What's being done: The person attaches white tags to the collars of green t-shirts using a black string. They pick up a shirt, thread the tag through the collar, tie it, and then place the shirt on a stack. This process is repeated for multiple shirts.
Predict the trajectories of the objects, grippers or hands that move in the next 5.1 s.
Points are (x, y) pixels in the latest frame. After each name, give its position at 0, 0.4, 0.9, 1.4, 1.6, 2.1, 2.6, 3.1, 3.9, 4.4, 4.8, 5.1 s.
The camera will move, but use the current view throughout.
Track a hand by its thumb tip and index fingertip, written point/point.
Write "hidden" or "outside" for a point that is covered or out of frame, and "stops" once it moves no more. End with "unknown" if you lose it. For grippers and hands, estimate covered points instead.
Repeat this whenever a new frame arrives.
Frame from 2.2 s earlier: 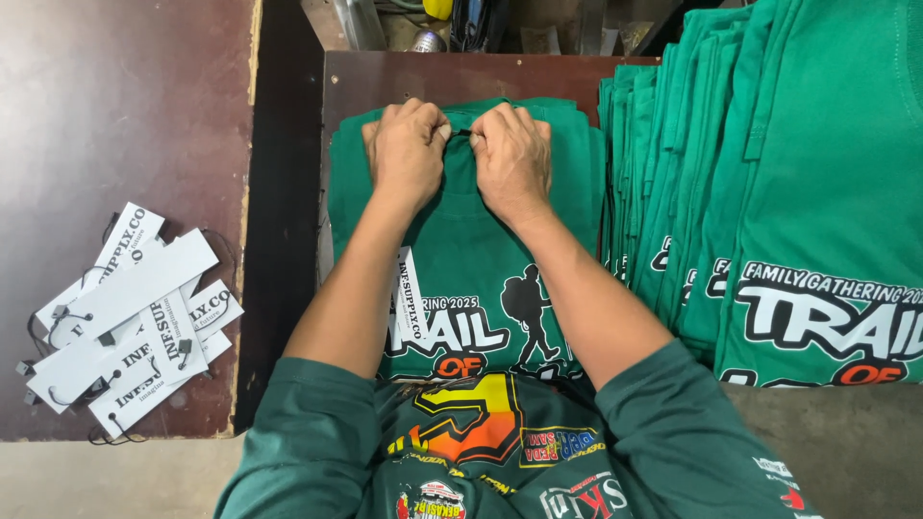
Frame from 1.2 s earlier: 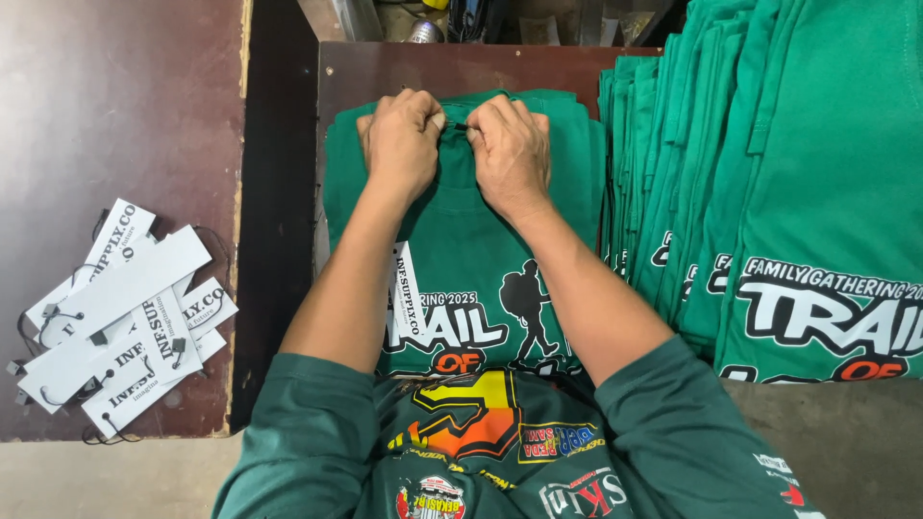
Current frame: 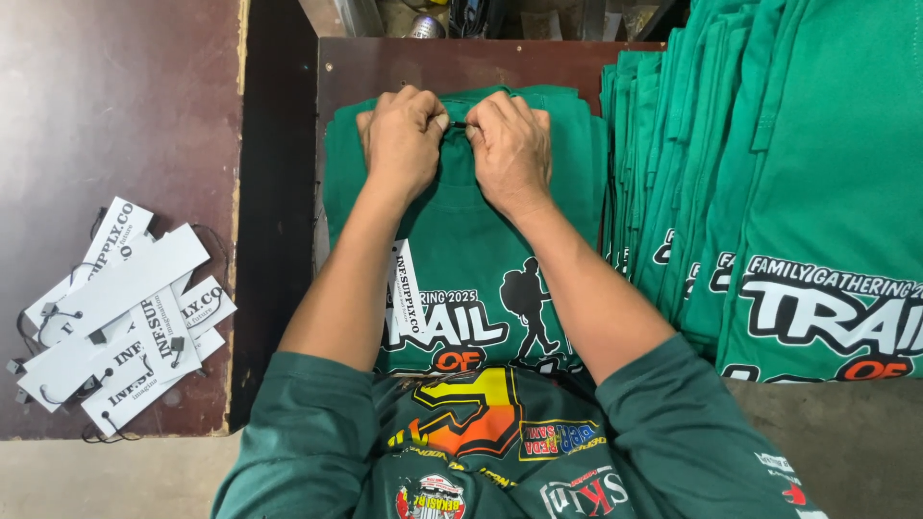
black tag string: (457, 124) (458, 123) (458, 123) (457, 123) (456, 124) (457, 127) (456, 127) (451, 128) (445, 139) (446, 139) (451, 137) (461, 135)
right hand: (471, 131)/(473, 132) (469, 131)/(472, 131) (470, 128)/(473, 129) (470, 128)/(473, 131) (469, 128)/(473, 131) (470, 129)/(473, 131) (465, 132)/(473, 133) (458, 128)/(459, 133) (441, 137)/(463, 150) (449, 134)/(465, 150) (453, 140)/(468, 138) (481, 145)/(484, 136)

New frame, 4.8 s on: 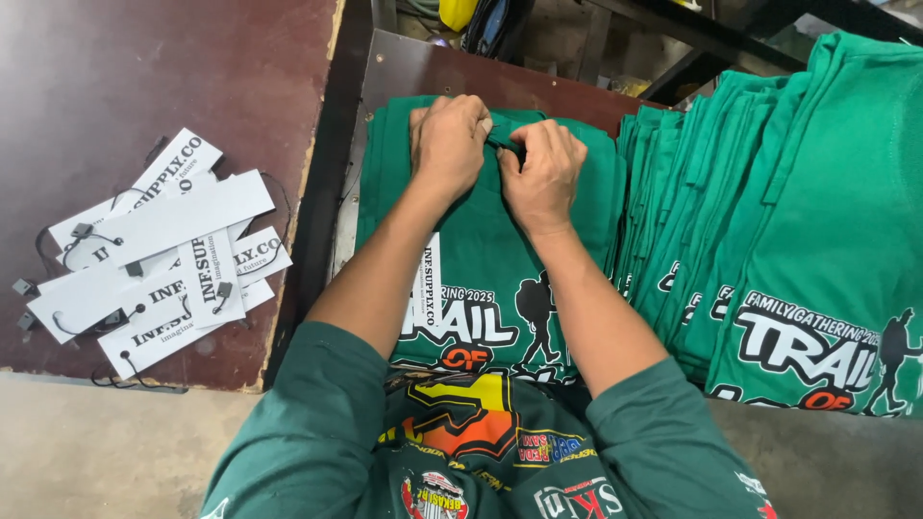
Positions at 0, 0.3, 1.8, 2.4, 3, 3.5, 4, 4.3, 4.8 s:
right hand: (503, 147)/(517, 148) (518, 159)/(526, 151) (517, 146)/(527, 152) (515, 146)/(527, 152) (522, 144)/(527, 154) stops

